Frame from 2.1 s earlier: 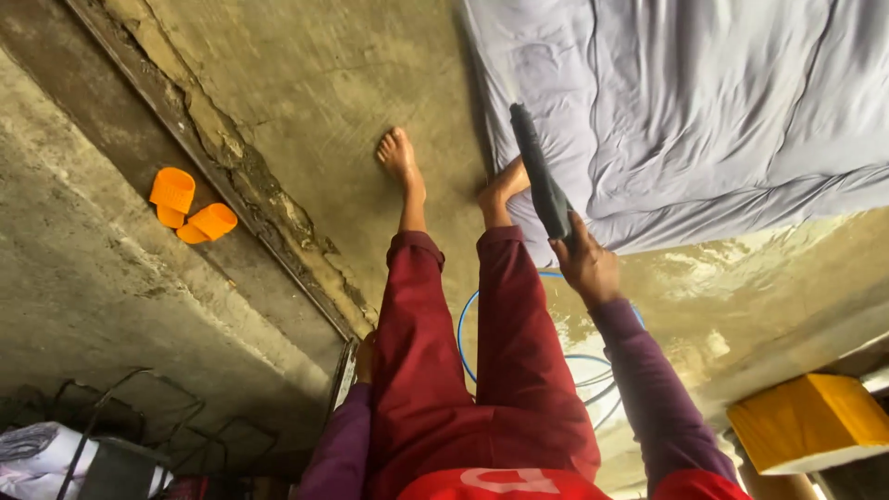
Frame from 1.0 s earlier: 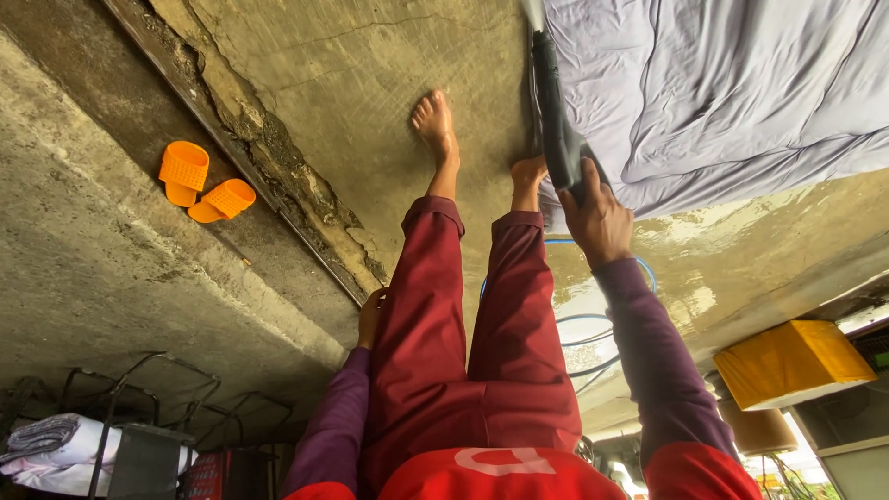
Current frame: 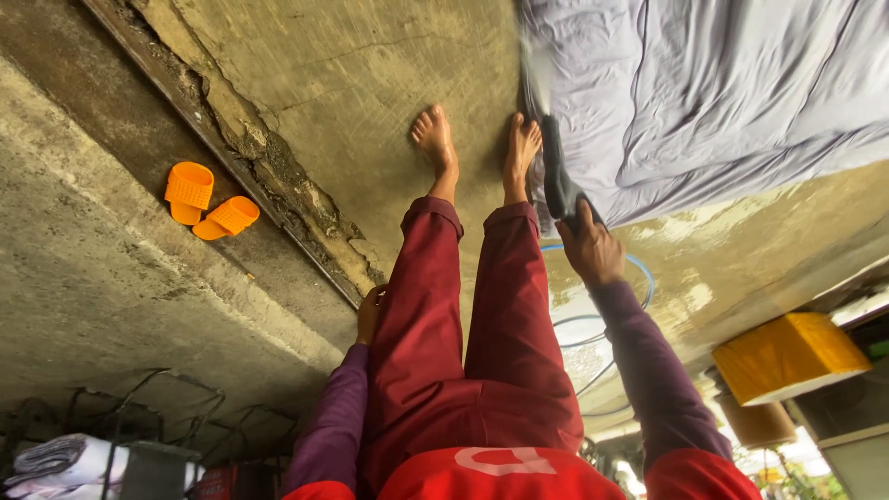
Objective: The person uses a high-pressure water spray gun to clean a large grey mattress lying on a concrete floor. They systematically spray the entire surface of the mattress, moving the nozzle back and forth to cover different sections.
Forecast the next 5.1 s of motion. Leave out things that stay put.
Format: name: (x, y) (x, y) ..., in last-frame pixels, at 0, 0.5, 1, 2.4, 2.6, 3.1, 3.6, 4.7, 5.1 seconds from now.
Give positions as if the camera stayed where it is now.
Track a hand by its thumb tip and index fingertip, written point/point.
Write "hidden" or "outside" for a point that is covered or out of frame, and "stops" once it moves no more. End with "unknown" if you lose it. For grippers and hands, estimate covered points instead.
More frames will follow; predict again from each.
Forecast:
black pressure spray gun: (558, 178) (585, 166) (618, 167) (573, 48) (603, 92) (599, 59) (577, 7) outside (634, 81)
left hand: (411, 244)/(413, 234) (389, 285)/(391, 274) (403, 288)/(405, 278) (449, 309)/(452, 299) (453, 306)/(453, 298) (449, 307)/(448, 300) (441, 309)/(444, 300) (404, 275)/(407, 265) (405, 270)/(407, 261)
right hand: (559, 225)/(580, 201) (586, 221)/(609, 198) (623, 222)/(642, 201) (594, 108)/(614, 73) (617, 144)/(639, 119) (614, 122)/(638, 92) (604, 72)/(620, 30) (600, 59)/(637, 13) (633, 141)/(656, 123)

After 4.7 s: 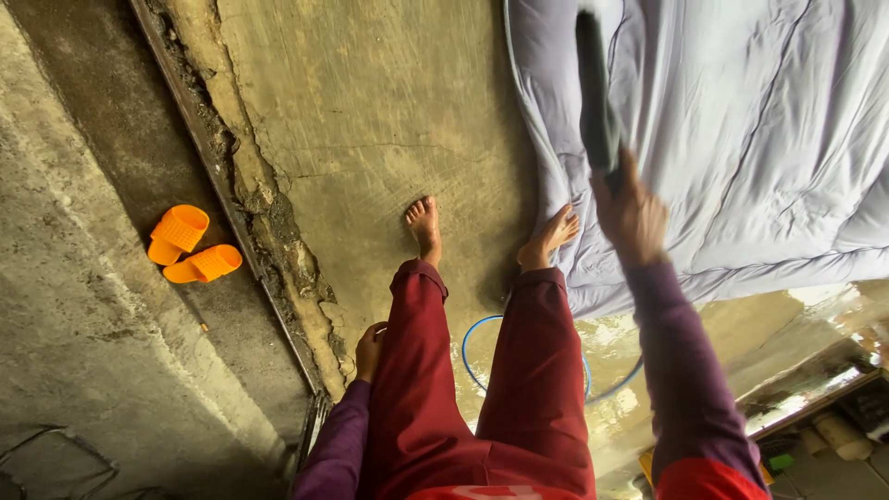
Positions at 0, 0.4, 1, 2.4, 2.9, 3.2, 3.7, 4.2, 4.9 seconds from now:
black pressure spray gun: (596, 104) (603, 197) (642, 195) (656, 151) (621, 169) (646, 188) (652, 228) (622, 171) (562, 160)
large grey mattress: (722, 132) (722, 132) (722, 132) (722, 132) (722, 132) (651, 110) (654, 129) (695, 92) outside
left hand: (386, 331)/(389, 322) (389, 325)/(391, 318) (416, 324)/(418, 320) (435, 272)/(429, 273) (470, 170)/(466, 166) (458, 111)/(442, 114) (572, 141)/(548, 102) (568, 153)/(549, 117) (357, 247)/(351, 242)
right hand: (591, 177)/(616, 153) (601, 240)/(617, 230) (648, 241)/(660, 226) (664, 210)/(680, 188) (631, 218)/(639, 211) (658, 239)/(659, 245) (670, 286)/(693, 260) (641, 232)/(660, 199) (575, 192)/(587, 172)

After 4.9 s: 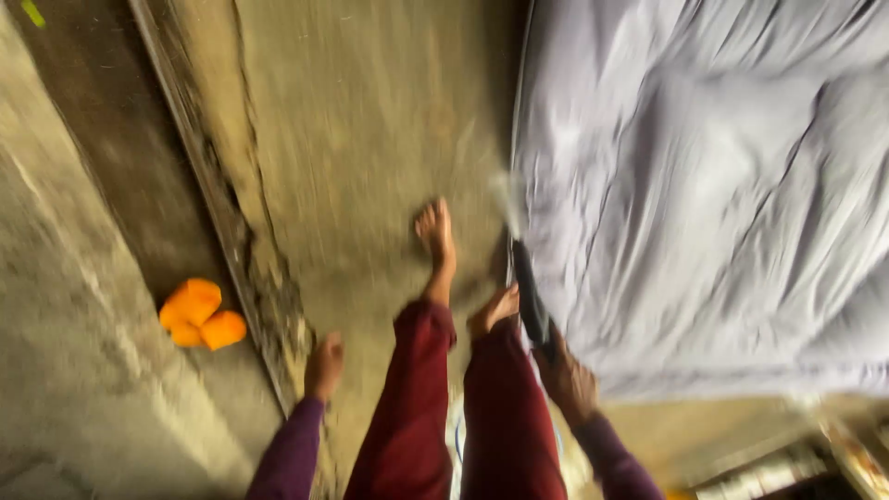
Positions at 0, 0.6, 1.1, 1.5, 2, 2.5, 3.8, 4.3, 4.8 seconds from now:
black pressure spray gun: (531, 299) (563, 254) (620, 275) (640, 264) (644, 267) (647, 247) (743, 195) (807, 254) (745, 281)
large grey mattress: (722, 181) (722, 181) (722, 181) (722, 181) (722, 181) (722, 181) outside outside outside
left hand: (343, 325)/(337, 315) (371, 304)/(373, 291) (375, 318)/(377, 306) (393, 314)/(393, 302) (406, 319)/(406, 308) (414, 329)/(414, 318) (586, 92)/(552, 69) (684, 116)/(714, 82) (684, 113)/(730, 73)
right hand: (535, 335)/(550, 311) (558, 317)/(585, 297) (607, 328)/(635, 316) (629, 321)/(654, 307) (638, 321)/(657, 304) (641, 319)/(662, 293) (746, 278)/(760, 259) (810, 333)/(803, 332) (756, 352)/(767, 333)

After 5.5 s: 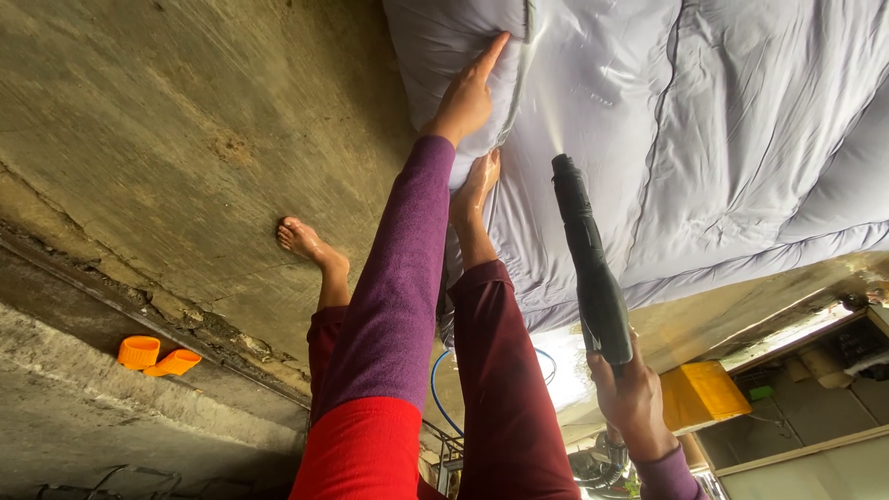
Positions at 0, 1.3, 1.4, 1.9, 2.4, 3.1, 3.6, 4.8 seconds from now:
black pressure spray gun: (592, 267) (595, 158) (592, 157) (603, 153) (612, 226) (590, 285) (525, 348) (456, 277)
large grey mattress: (660, 132) (676, 102) (677, 104) (674, 107) (659, 123) (640, 176) (579, 209) (575, 208)
left hand: (482, 86)/(506, 33) (472, 119)/(502, 52) (471, 120)/(501, 55) (473, 124)/(499, 56) (459, 122)/(492, 64) (450, 57)/(430, 61) (240, 89)/(233, 83) (200, 356)/(203, 344)
right hand: (595, 358)/(618, 328) (595, 280)/(614, 241) (593, 277)/(611, 244) (604, 271)/(613, 234) (622, 314)/(627, 299) (599, 358)/(607, 329) (515, 426)/(534, 400) (457, 343)/(472, 310)

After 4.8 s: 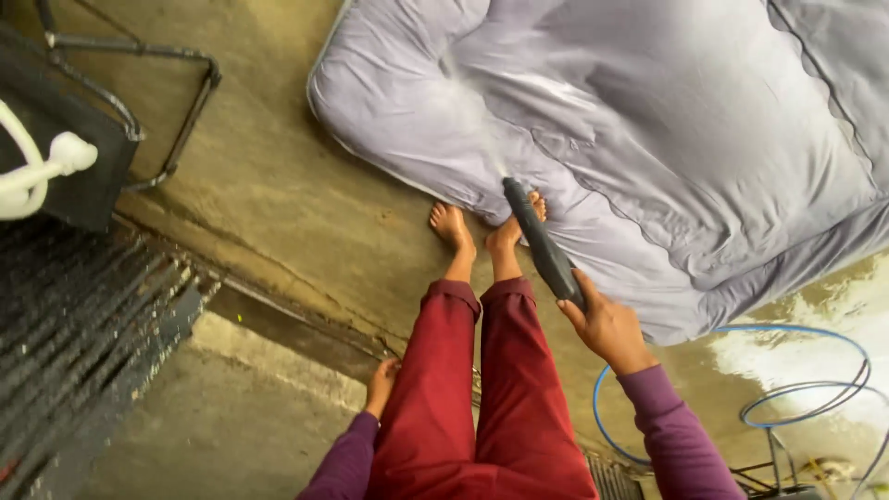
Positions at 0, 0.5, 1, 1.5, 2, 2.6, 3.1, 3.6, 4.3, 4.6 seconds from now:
black pressure spray gun: (542, 247) (596, 259) (552, 251) (513, 243) (520, 175) (506, 182) (598, 97) (560, 106) (468, 58) (392, 148)
left hand: (401, 368)/(403, 361) (381, 337)/(385, 327) (422, 315)/(396, 267) (401, 307)/(381, 269) (391, 294)/(373, 257) (391, 297)/(374, 263) (393, 295)/(376, 260) (395, 296)/(379, 263) (398, 292)/(382, 261) (397, 289)/(381, 257)
right hand: (563, 305)/(573, 274) (616, 310)/(626, 281) (566, 300)/(577, 274) (526, 298)/(536, 271) (525, 231)/(537, 215) (515, 228)/(521, 218) (582, 161)/(587, 159) (544, 172)/(558, 164) (476, 119)/(494, 105) (409, 190)/(426, 176)

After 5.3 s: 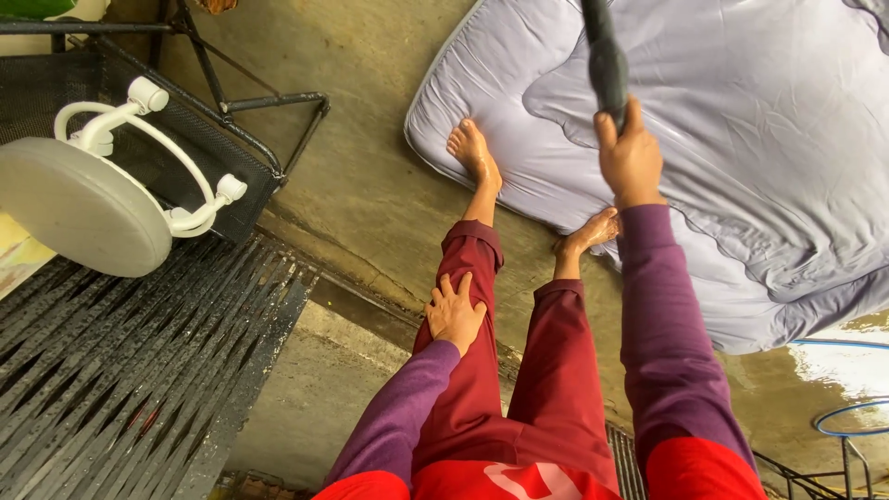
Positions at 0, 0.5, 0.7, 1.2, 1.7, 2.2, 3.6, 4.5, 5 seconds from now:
black pressure spray gun: (606, 58) (574, 87) (630, 70) (603, 130) (638, 159) (607, 162) (609, 180) (608, 246) (595, 142)
large grey mattress: (688, 132) (688, 132) (688, 132) (688, 132) (609, 136) (633, 124) (650, 130) (686, 147) (711, 127)
left hand: (480, 304)/(467, 275) (481, 305)/(468, 276) (480, 305)/(468, 277) (447, 211)/(444, 210) (451, 62)/(449, 58) (489, 108)/(487, 83) (442, 155)/(432, 142) (509, 179)/(508, 163) (503, 187)/(504, 163)
right hand: (600, 115)/(619, 99) (583, 139)/(598, 131) (609, 127)/(629, 112) (604, 199)/(611, 195) (621, 213)/(604, 245) (604, 233)/(593, 253) (618, 239)/(615, 269) (627, 291)/(637, 306) (599, 204)/(620, 208)

